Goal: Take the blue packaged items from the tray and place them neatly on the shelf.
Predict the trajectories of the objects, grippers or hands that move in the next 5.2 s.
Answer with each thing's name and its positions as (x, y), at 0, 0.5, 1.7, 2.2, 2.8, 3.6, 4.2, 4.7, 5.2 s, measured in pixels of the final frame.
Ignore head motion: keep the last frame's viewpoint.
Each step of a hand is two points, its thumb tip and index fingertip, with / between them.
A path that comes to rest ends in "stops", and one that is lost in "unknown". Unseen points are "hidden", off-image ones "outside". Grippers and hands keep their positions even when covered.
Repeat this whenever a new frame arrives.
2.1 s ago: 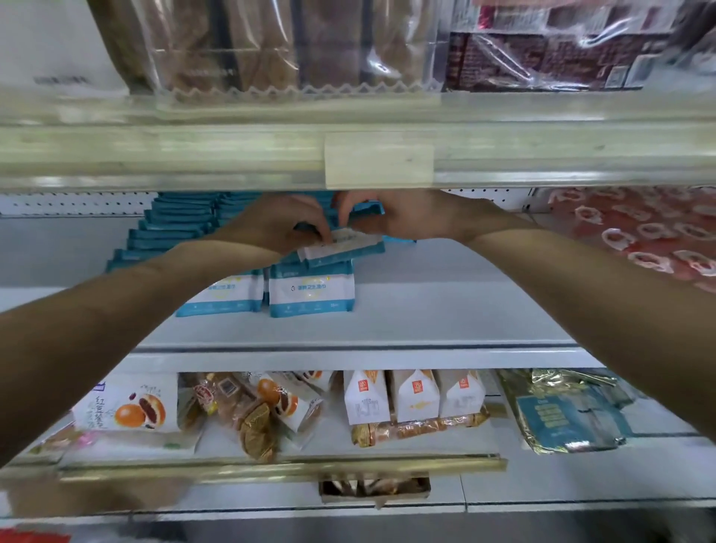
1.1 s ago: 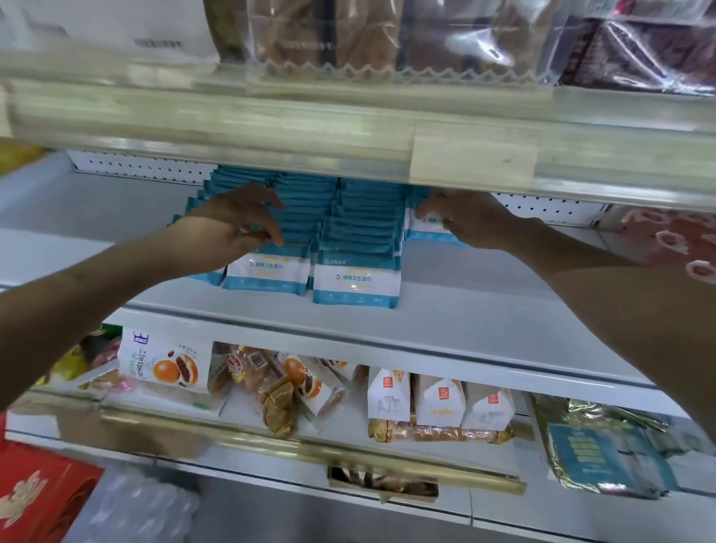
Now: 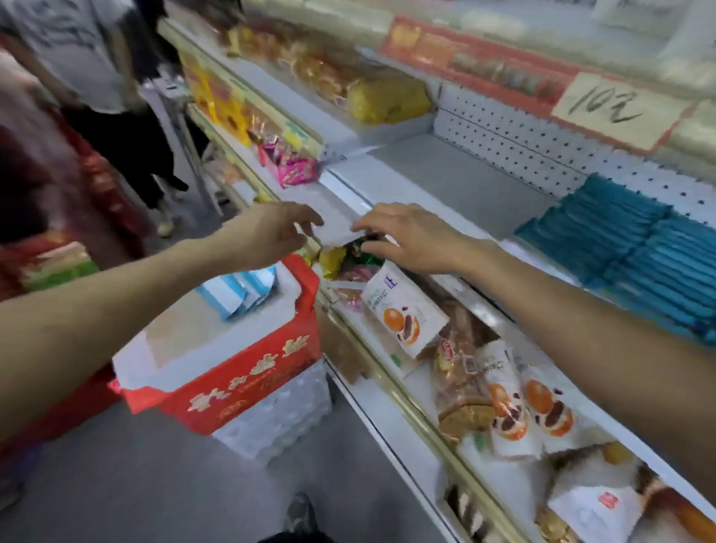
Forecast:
blue and white wipes packet: (258, 280) (258, 280) (248, 275) (277, 261) (257, 267) (381, 223) (698, 298) outside outside
blue and white wipes packet: (222, 294) (222, 294) (222, 294) (238, 297) (194, 318) (284, 232) (565, 291) (715, 364) (633, 340)
left hand: (299, 236)/(318, 224) (150, 294)/(167, 281) (179, 280)/(198, 271) (228, 305)/(248, 277) (184, 315)/(198, 306) (276, 224)/(316, 216) (532, 262)/(599, 278) (675, 326)/outside (604, 310)/(659, 312)
right hand: (363, 245)/(358, 232) (235, 285)/(232, 276) (240, 265)/(220, 265) (266, 249)/(250, 244) (247, 261)/(230, 255) (392, 223)/(366, 215) outside outside outside

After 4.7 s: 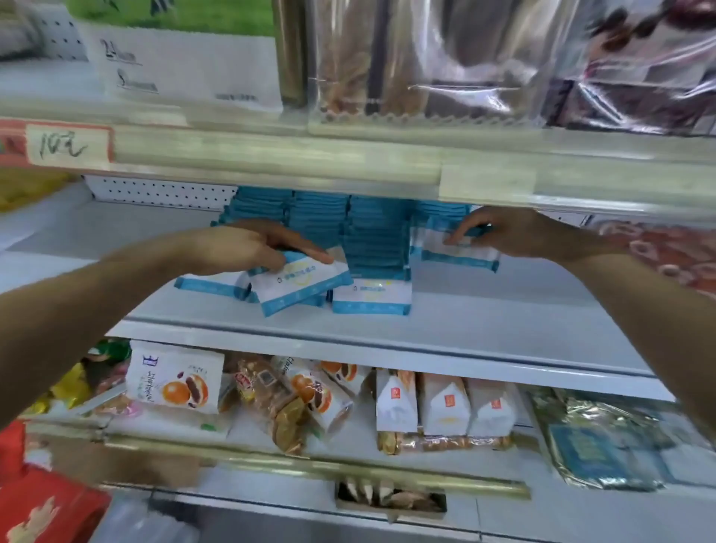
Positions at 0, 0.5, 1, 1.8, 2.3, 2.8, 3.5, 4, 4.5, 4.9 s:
blue and white wipes packet: (456, 246) (460, 252) (442, 248) (436, 247) hidden hidden hidden hidden hidden hidden
blue and white wipes packet: (300, 280) (284, 290) (282, 295) (288, 290) (378, 282) (431, 254) (436, 253) hidden hidden hidden
left hand: (283, 268)/(325, 257) (263, 280)/(294, 261) (256, 285)/(298, 271) (262, 274)/(313, 256) (359, 263)/(368, 267) (375, 247)/(391, 248) (190, 285)/(206, 282) outside outside outside
right hand: (474, 242)/(451, 243) (479, 249)/(470, 242) (456, 238)/(453, 241) (440, 232)/(428, 226) (402, 257)/(390, 250) (450, 247)/(438, 251) (455, 244)/(442, 248) (296, 227)/(263, 236) outside outside

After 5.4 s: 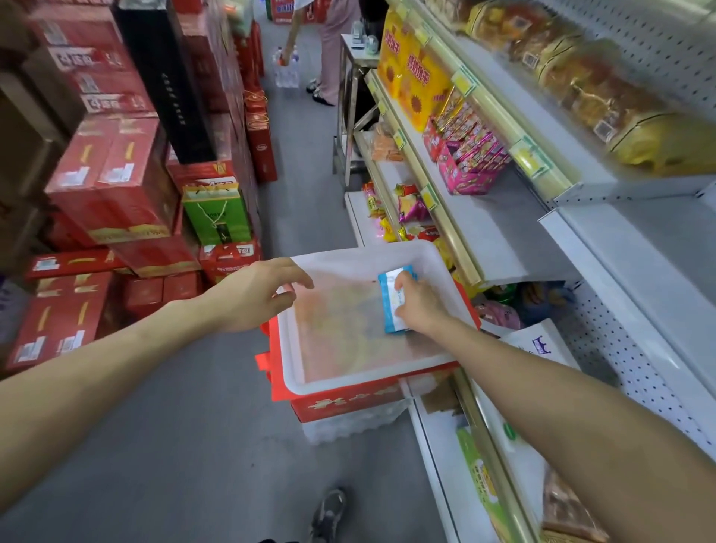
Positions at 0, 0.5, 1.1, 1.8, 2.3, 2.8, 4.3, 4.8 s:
blue and white wipes packet: (395, 299) (400, 291) (492, 288) (515, 303) (482, 299) (572, 304) outside outside
blue and white wipes packet: hidden (404, 325) (411, 303) (404, 321) (377, 329) (430, 275) hidden hidden
left hand: (288, 293)/(312, 289) (298, 291)/(320, 288) (388, 290)/(405, 290) (396, 323)/(416, 302) (369, 328)/(390, 305) (412, 261)/(430, 265) unknown
right hand: (402, 305)/(401, 284) (413, 301)/(399, 276) (506, 302)/(497, 272) (530, 317)/(520, 285) (500, 312)/(488, 284) (604, 308)/(566, 287) unknown

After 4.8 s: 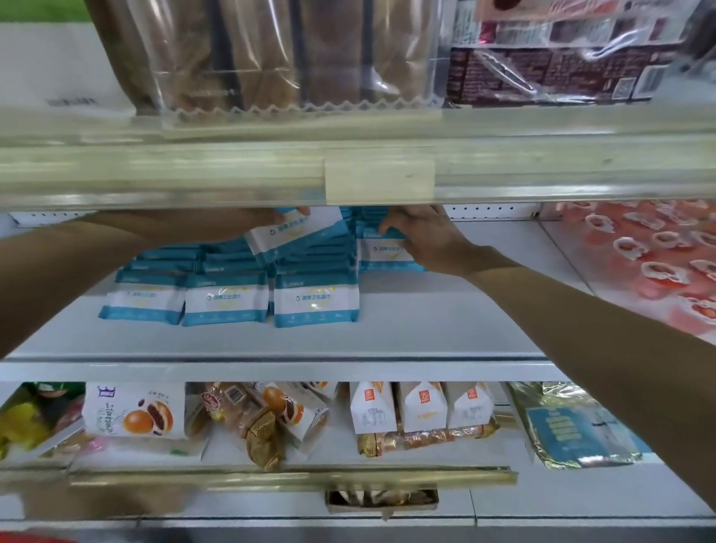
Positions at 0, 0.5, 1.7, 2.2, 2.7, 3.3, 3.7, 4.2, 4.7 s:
blue and white wipes packet: (388, 253) (399, 266) hidden hidden hidden hidden hidden hidden hidden
blue and white wipes packet: hidden (400, 237) (381, 260) (381, 260) (381, 260) hidden hidden hidden hidden
blue and white wipes packet: (317, 300) (317, 300) (317, 300) (317, 300) (309, 301) (338, 303) (404, 275) (396, 270) (395, 273)
right hand: (407, 242)/(384, 230) (460, 241)/(442, 221) (414, 244)/(394, 229) (312, 312)/(298, 279) (313, 317)/(295, 271) (341, 300)/(324, 303) (411, 277)/(394, 277) (400, 264)/(387, 268) (349, 250)/(328, 247)

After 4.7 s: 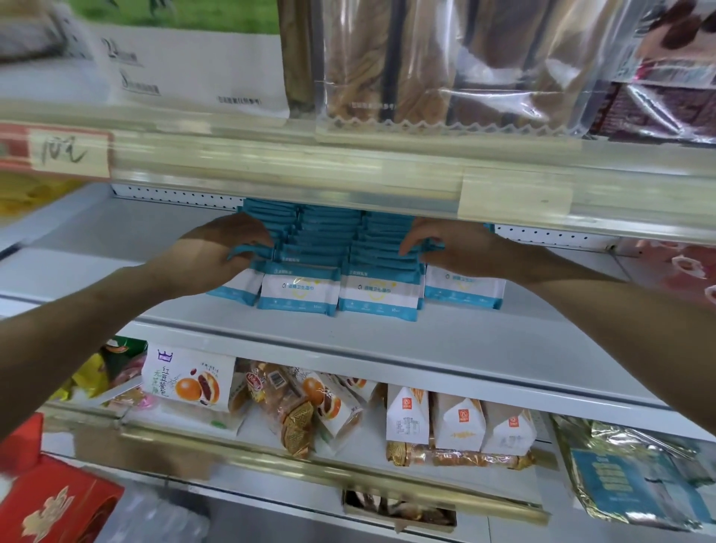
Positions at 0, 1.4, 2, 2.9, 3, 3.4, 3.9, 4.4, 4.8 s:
blue and white wipes packet: (300, 291) (365, 296) (470, 293) (467, 292) (467, 292) (474, 291) (471, 267) (475, 267) (442, 268)
row of blue packets: hidden hidden hidden (469, 241) (469, 241) (469, 241) (465, 230) (467, 234) (480, 228)
left hand: (248, 258)/(267, 246) (194, 274)/(217, 262) (244, 264)/(263, 255) (409, 267)/(423, 254) (431, 273)/(442, 249) (458, 307)/(459, 245) (451, 280)/(453, 221) (450, 271)/(451, 216) (390, 272)/(382, 228)
right hand: (422, 259)/(403, 254) (362, 292)/(342, 299) (477, 289)/(458, 296) (496, 304)/(515, 246) (492, 310)/(511, 247) (475, 313)/(499, 240) (470, 283)/(491, 220) (474, 281)/(496, 215) (415, 268)/(433, 209)

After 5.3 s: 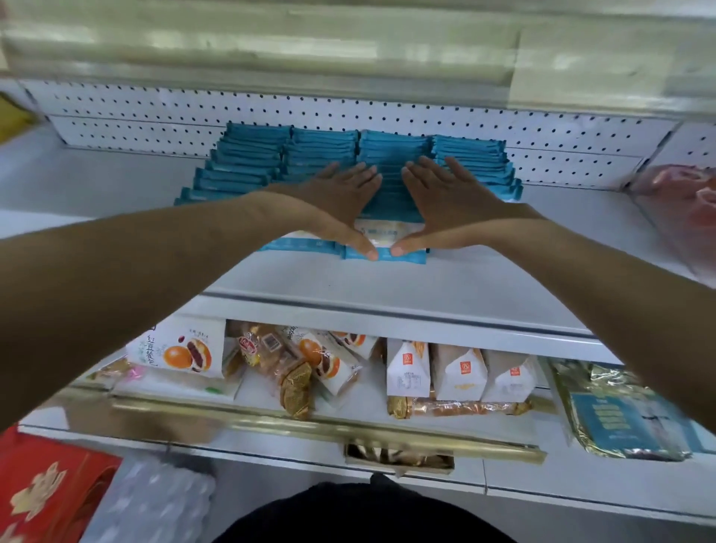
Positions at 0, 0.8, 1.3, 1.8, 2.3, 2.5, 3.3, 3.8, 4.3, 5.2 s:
row of blue packets: (390, 183) (398, 166) (395, 166) (389, 162) stops
row of blue packets: (317, 154) (317, 154) (317, 154) (317, 154) (301, 168) (301, 162) (258, 144) stops
row of blue packets: (235, 165) (235, 165) (235, 165) (235, 165) (235, 165) (235, 165) (235, 165) (222, 178) (248, 158) (244, 158)
left hand: (380, 257)/(381, 171) (382, 216)/(383, 146) (362, 216)/(375, 146) (327, 210)/(312, 149) (285, 242)/(297, 161) (298, 221)/(301, 147) (253, 212)/(257, 135) (194, 248)/(216, 164) (236, 203)/(234, 133) (226, 209)/(232, 132)
right hand: (388, 248)/(406, 166) (398, 212)/(415, 147) (408, 222)/(414, 148) (392, 210)/(404, 138) (309, 237)/(325, 166) (318, 221)/(329, 157) (315, 211)/(328, 139) (208, 239)/(235, 162) (251, 197)/(270, 136) (269, 208)/(285, 133)

